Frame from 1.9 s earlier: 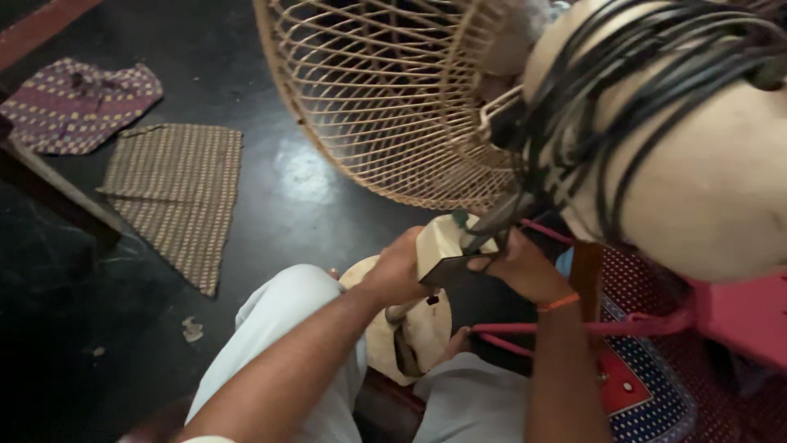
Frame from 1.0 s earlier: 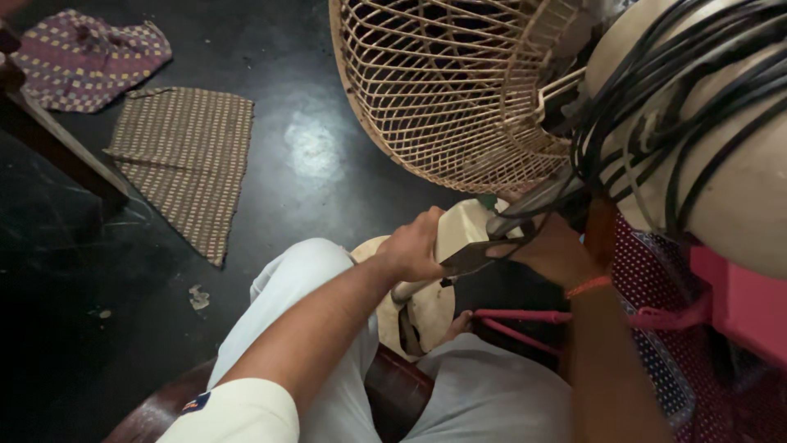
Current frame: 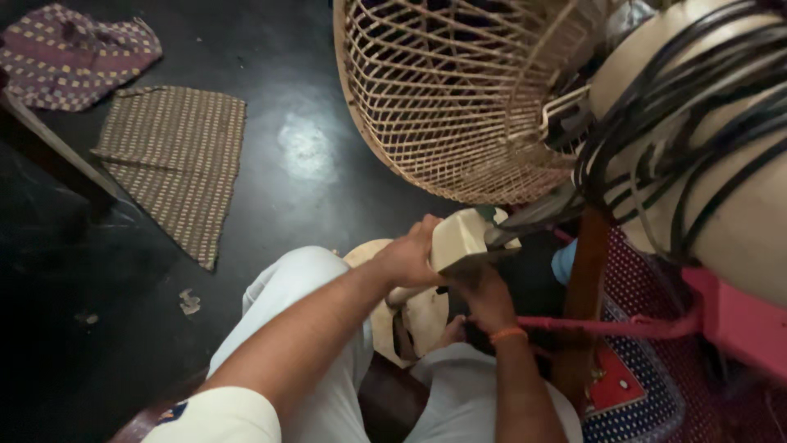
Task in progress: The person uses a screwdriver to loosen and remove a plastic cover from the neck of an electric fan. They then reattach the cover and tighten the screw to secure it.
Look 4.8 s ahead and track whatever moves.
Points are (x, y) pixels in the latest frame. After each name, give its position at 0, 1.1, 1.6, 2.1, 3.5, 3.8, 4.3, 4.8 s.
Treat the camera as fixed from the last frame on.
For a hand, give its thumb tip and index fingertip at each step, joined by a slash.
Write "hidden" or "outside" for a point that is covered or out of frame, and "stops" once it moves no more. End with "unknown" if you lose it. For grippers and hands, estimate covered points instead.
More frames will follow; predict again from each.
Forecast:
cream pedestal fan: (578, 141) (582, 145) (600, 154) (613, 161) (613, 164) (605, 163) (591, 156) (565, 143)
dark plastic cover plate: (473, 262) (482, 258) (497, 263) (501, 260) (500, 268) (501, 265) stops
left hand: (452, 282)/(442, 218) (470, 269)/(454, 211) (462, 270)/(449, 222) (456, 270)/(444, 231) (471, 268)/(452, 203) (473, 263)/(452, 203) (474, 258)/(468, 210) (473, 252)/(466, 213)
right hand: (452, 280)/(456, 268) (491, 272)/(499, 275) (461, 253)/(529, 244) (458, 249)/(528, 234) (459, 256)/(518, 241) (460, 256)/(517, 242) (456, 252)/(514, 239) (456, 248)/(522, 238)

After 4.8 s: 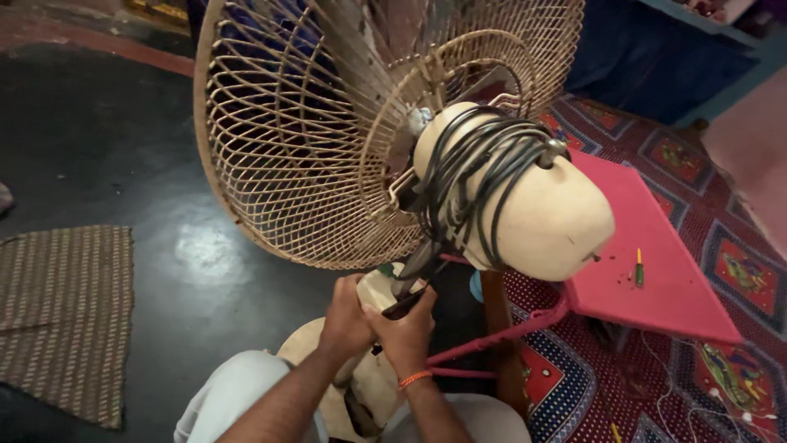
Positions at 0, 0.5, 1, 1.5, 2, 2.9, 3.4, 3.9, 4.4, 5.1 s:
cream pedestal fan: (424, 197) (416, 194) (410, 193) (402, 198) (389, 196) (380, 194) (393, 201) (400, 193) (403, 200) (403, 199)
tiny dark screw: hidden hidden hidden (644, 298) (644, 298) (625, 283) (562, 291) (489, 299) (407, 309) (409, 307)
left hand: (382, 303)/(367, 271) (385, 308)/(364, 265) (398, 319)/(372, 268) (404, 319)/(373, 271) (401, 317)/(371, 275) (401, 314)/(372, 269) (405, 317)/(374, 277) (406, 314)/(375, 273) (397, 310)/(373, 275) (397, 309)/(374, 275)
right hand: (366, 305)/(416, 279) (366, 306)/(417, 279) (376, 306)/(433, 278) (662, 304)/(665, 297) (617, 292)/(616, 285) (615, 290)/(611, 290) (598, 282)/(599, 280) (506, 295)/(507, 294) (388, 314)/(390, 308) (388, 313)/(391, 307)

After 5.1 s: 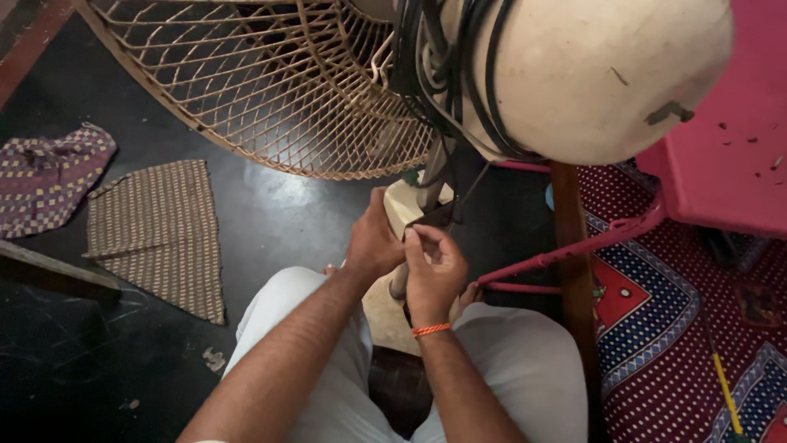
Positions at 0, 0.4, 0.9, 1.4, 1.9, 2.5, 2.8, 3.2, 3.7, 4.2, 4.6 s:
cream pedestal fan: (412, 92) (411, 96) (412, 94) (413, 94) (413, 93) (412, 93) (412, 93) (394, 95) (393, 96) (420, 92) (436, 89)
small green and yellow screwdriver: outside outside outside outside outside outside outside outside (784, 147) (614, 212) (442, 278)
right hand: (410, 234)/(415, 227) (413, 235)/(415, 227) (410, 233)/(415, 228) (405, 233)/(414, 231) (410, 231)/(415, 229) (412, 231)/(416, 229) (407, 226)/(413, 228) (516, 224)/(519, 230) outside unknown

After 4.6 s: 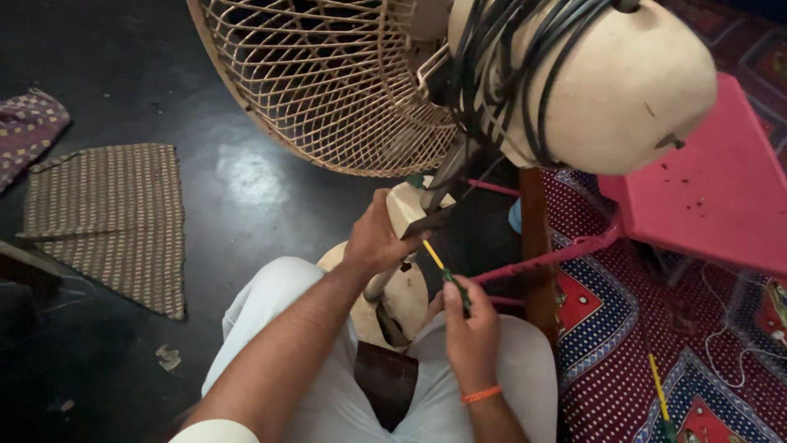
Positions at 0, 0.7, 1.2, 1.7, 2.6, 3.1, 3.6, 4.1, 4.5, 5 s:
small green and yellow screwdriver: (446, 273) (433, 262) (437, 258) (432, 258) (433, 257) (430, 258) (430, 257) (426, 256) stops
right hand: (449, 287)/(449, 279) (441, 277)/(438, 272) (442, 272)/(440, 268) (437, 266)/(445, 265) (434, 265)/(444, 264) (430, 264)/(439, 269) (432, 262)/(434, 267) (422, 259)/(429, 263) (428, 253)/(429, 259) (431, 253)/(428, 262)

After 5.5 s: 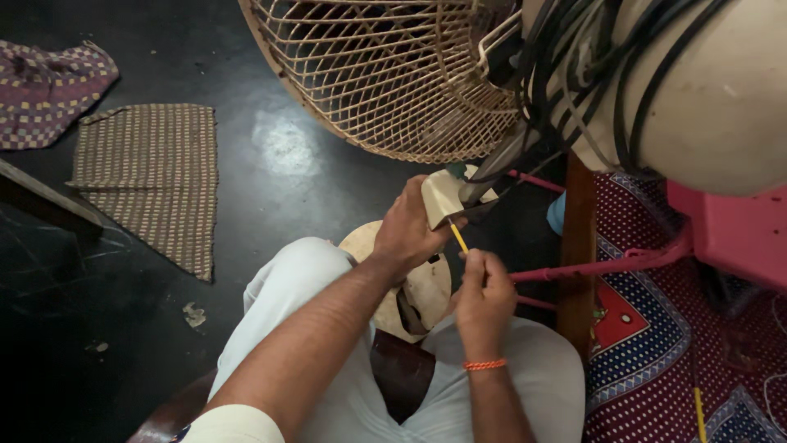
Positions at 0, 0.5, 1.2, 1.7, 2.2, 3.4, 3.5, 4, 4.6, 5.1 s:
small green and yellow screwdriver: (466, 252) (463, 250) (464, 252) (481, 244) (475, 240) (455, 246) (457, 246) (469, 252) stops
left hand: (463, 220)/(431, 178) (463, 221)/(429, 177) (462, 222)/(429, 179) (463, 220)/(431, 178) (445, 224)/(427, 166) (450, 222)/(428, 166) (449, 222)/(428, 166) (459, 220)/(429, 167) stops
right hand: (470, 255)/(464, 254) (465, 254)/(464, 258) (456, 257)/(462, 262) (458, 245)/(465, 236) (451, 221)/(459, 217) (444, 221)/(454, 220) (444, 221)/(454, 222) (455, 257)/(466, 245) (466, 262)/(467, 256) (468, 256)/(468, 249)

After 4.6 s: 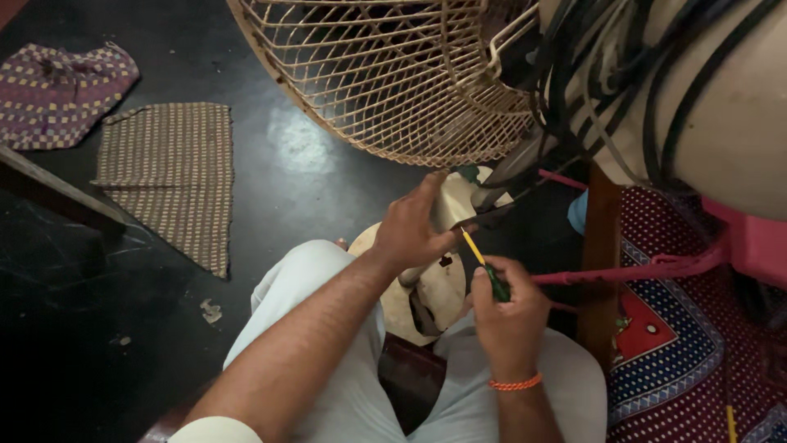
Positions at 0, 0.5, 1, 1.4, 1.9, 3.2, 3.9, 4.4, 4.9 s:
cream pedestal fan: (526, 89) (527, 85) (530, 82) (526, 84) (532, 83) (528, 82) (562, 85) (570, 82) (555, 94)
dark plastic cover plate: (482, 219) (482, 218) (483, 217) (481, 217) (482, 217) (482, 216) (470, 226) (459, 237) (447, 240)
small green and yellow screwdriver: (484, 263) (482, 261) (486, 259) (486, 259) (482, 259) (499, 249) (493, 243) stops
left hand: (474, 228)/(443, 167) (473, 229)/(444, 169) (471, 226)/(442, 168) (473, 228)/(443, 168) (474, 227)/(444, 168) (463, 227)/(451, 163) (451, 217)/(449, 164) stops
right hand: (480, 269)/(480, 262) (481, 263)/(481, 255) (480, 269)/(486, 257) (483, 262)/(491, 251) (487, 263)/(483, 279) (493, 250)/(487, 245) (467, 230)/(475, 226) stops

